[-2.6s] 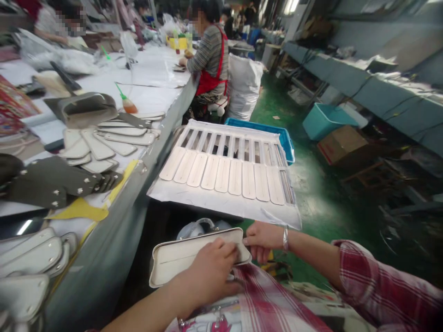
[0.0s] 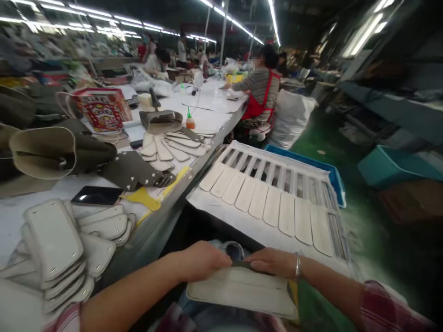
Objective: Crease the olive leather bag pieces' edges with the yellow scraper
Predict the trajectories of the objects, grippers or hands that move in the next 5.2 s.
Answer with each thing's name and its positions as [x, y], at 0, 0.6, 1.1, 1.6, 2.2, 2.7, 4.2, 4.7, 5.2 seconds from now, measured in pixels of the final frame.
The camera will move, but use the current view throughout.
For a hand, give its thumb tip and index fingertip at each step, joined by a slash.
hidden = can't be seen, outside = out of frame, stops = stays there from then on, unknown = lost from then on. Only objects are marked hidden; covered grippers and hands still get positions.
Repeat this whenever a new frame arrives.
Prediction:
left hand: [221, 272]/[227, 271] [199, 268]/[212, 267] [197, 276]/[210, 268] [266, 325]/[267, 314] [272, 309]/[267, 310] [268, 305]/[264, 308] [204, 290]/[201, 294] [181, 295]/[194, 279] [141, 237]/[146, 220]
right hand: [254, 268]/[246, 274] [217, 262]/[205, 259] [242, 265]/[229, 261] outside/[297, 323] [291, 313]/[300, 315] [278, 303]/outside [219, 289]/[207, 314] [192, 283]/[181, 304] unknown

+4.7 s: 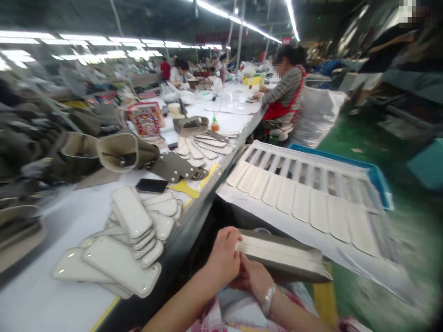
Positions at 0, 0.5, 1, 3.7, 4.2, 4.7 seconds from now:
yellow forked scraper: [185, 188] [185, 188] [185, 188] [327, 294] [338, 304] [321, 268]
left hand: [233, 255]/[243, 244] [195, 214]/[196, 202] unknown

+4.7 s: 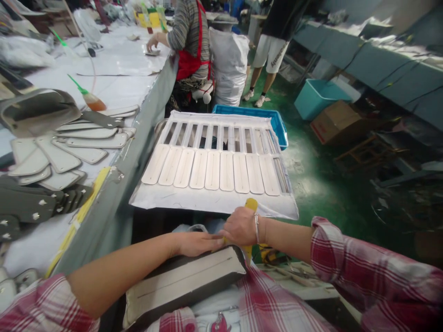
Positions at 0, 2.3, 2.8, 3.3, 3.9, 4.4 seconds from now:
olive leather bag with cream base: [186, 284] [186, 297] [184, 294] [182, 291] [181, 291] [179, 286]
yellow forked scraper: [246, 231] [258, 240] [251, 237] [244, 233] [248, 263] [251, 272]
left hand: [223, 241]/[227, 246] [233, 277]/[246, 246] [240, 279]/[250, 253] [238, 274]/[241, 243] [231, 273]/[244, 247] [232, 278]/[240, 247]
right hand: [221, 230]/[232, 232] [254, 252]/[248, 255] unknown

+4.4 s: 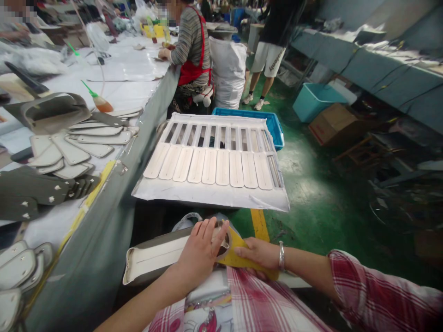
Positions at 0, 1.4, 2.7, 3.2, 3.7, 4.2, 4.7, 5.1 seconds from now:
yellow forked scraper: [241, 255] [237, 247] [237, 218] [227, 209] [218, 200] [211, 193] [221, 194] [223, 191]
left hand: [220, 251]/[227, 223] [231, 260]/[228, 220] [217, 260]/[214, 223] [219, 261]/[216, 224] [220, 262]/[215, 224] [220, 261]/[213, 224] [220, 254]/[212, 222] [221, 263]/[210, 222]
right hand: [234, 248]/[240, 264] [231, 243]/[236, 259] [226, 220]/[226, 230] unknown

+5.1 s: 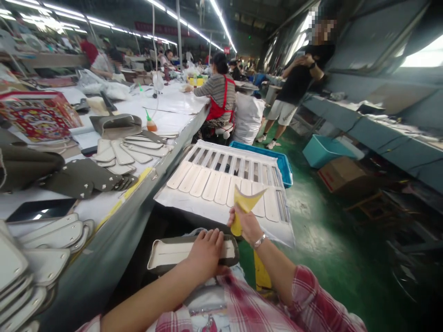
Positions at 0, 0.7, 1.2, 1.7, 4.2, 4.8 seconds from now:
olive leather bag with cream base: [188, 253] [192, 254] [193, 252] [194, 247] hidden [187, 237]
yellow forked scraper: [242, 207] [239, 215] [181, 235] [164, 229] [163, 229] [173, 233]
left hand: [230, 272]/[225, 234] [215, 278]/[216, 248] [150, 242]/[162, 234] [155, 242]/[162, 236] unknown
right hand: [236, 204]/[234, 212] [230, 205]/[231, 207] [173, 228]/[181, 226] [142, 226]/[158, 225] [140, 240]/[155, 234] [151, 233]/[166, 234]

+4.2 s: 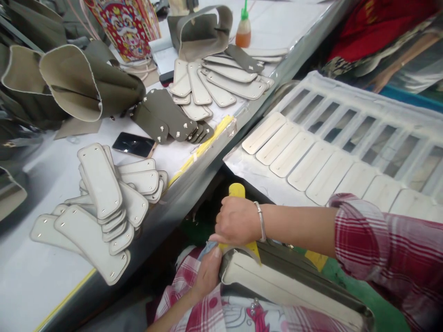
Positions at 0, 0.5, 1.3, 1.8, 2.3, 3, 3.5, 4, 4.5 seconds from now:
olive leather bag with cream base: hidden [284, 287] [276, 290] [270, 292] [271, 303] outside [306, 323] [314, 311] [306, 325]
yellow forked scraper: [239, 235] [253, 251] [260, 254] [265, 256] outside [197, 311] [215, 304] [243, 296] outside
right hand: [209, 241]/[225, 231] [224, 236]/[239, 237] unknown

